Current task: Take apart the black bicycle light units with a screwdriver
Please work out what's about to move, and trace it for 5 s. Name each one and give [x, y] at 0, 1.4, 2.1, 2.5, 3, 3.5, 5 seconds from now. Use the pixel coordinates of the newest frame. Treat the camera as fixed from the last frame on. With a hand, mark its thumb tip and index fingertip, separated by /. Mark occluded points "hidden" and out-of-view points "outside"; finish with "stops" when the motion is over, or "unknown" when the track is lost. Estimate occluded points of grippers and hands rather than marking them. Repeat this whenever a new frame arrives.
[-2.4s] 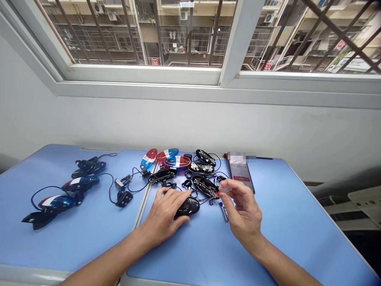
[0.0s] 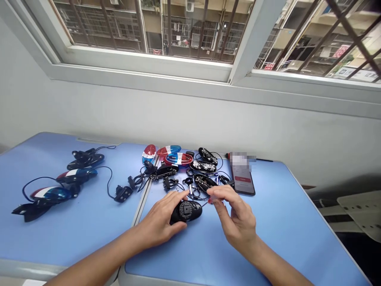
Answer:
small screwdriver with clear and red handle: [210, 201] [222, 197] [222, 197] [222, 198] [222, 197] [224, 198] [221, 197]
right hand: [217, 200]/[213, 195] [223, 194]/[221, 188] [224, 197]/[221, 191] [222, 197]/[220, 191] [224, 194]/[221, 189] [227, 194]/[228, 184] [222, 195]/[223, 187]

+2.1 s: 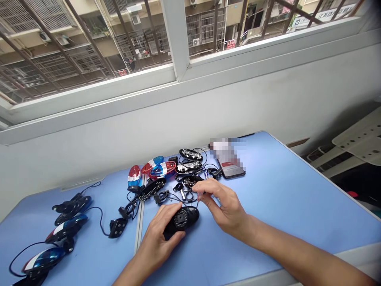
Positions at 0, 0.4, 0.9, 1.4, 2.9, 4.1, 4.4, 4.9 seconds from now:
right hand: [203, 195]/[193, 193] [201, 196]/[194, 192] [201, 192]/[195, 190] [204, 191]/[197, 183] [201, 193]/[196, 187] [200, 194]/[194, 185] [199, 195]/[194, 187] [182, 194]/[185, 182]

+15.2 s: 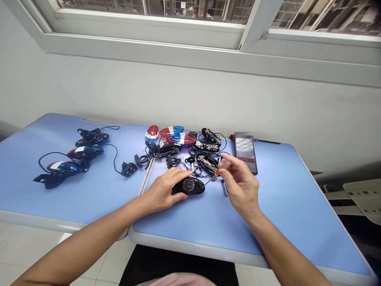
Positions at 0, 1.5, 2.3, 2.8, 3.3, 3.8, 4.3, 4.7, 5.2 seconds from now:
black bicycle light body: [189, 186] [188, 186] [188, 186] [188, 185] [186, 175] [188, 179] [183, 171] stops
red, white and blue light cover: hidden hidden hidden hidden [191, 184] [192, 189] [195, 188] [196, 187] [200, 209]
small screwdriver with clear and red handle: [217, 172] [217, 171] [216, 172] [219, 172] [222, 207] [222, 212] hidden hidden hidden
left hand: [184, 193]/[195, 174] [184, 193]/[195, 174] [184, 193]/[195, 174] [184, 192]/[194, 174] [188, 184]/[188, 166] [188, 187]/[190, 170] [186, 179]/[185, 164] [185, 165]/[184, 175] [183, 161]/[187, 173]
right hand: [221, 169]/[223, 155] [220, 168]/[221, 153] [221, 171]/[220, 156] [226, 168]/[225, 156] [197, 181]/[198, 168] [192, 187]/[193, 181] [198, 182]/[201, 185] [200, 179]/[209, 191] [205, 179]/[205, 183]

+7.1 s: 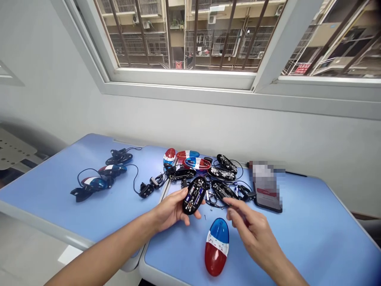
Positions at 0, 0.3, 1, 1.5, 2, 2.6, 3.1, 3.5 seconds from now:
black bicycle light body: [194, 195] [195, 199] [190, 197] [184, 190] [179, 187] [182, 190] [197, 218] [197, 225]
red, white and blue light cover: [217, 246] [217, 246] [217, 246] [213, 244] [197, 196] [204, 208] stops
small screwdriver with clear and red handle: hidden [262, 215] [257, 230] [250, 268] [215, 225] [225, 238] [245, 235] [242, 278]
left hand: [191, 188]/[200, 193] [195, 193]/[202, 195] [191, 188]/[196, 192] [184, 184]/[187, 183] [179, 181]/[184, 178] [183, 188]/[187, 183] [199, 215]/[203, 206] [202, 228]/[198, 206]
right hand: [233, 209]/[224, 201] [263, 203]/[254, 196] [257, 209]/[246, 201] [219, 221]/[216, 224] [208, 192]/[209, 192] [214, 204]/[218, 204] [256, 212]/[253, 205] [249, 278]/[244, 261]

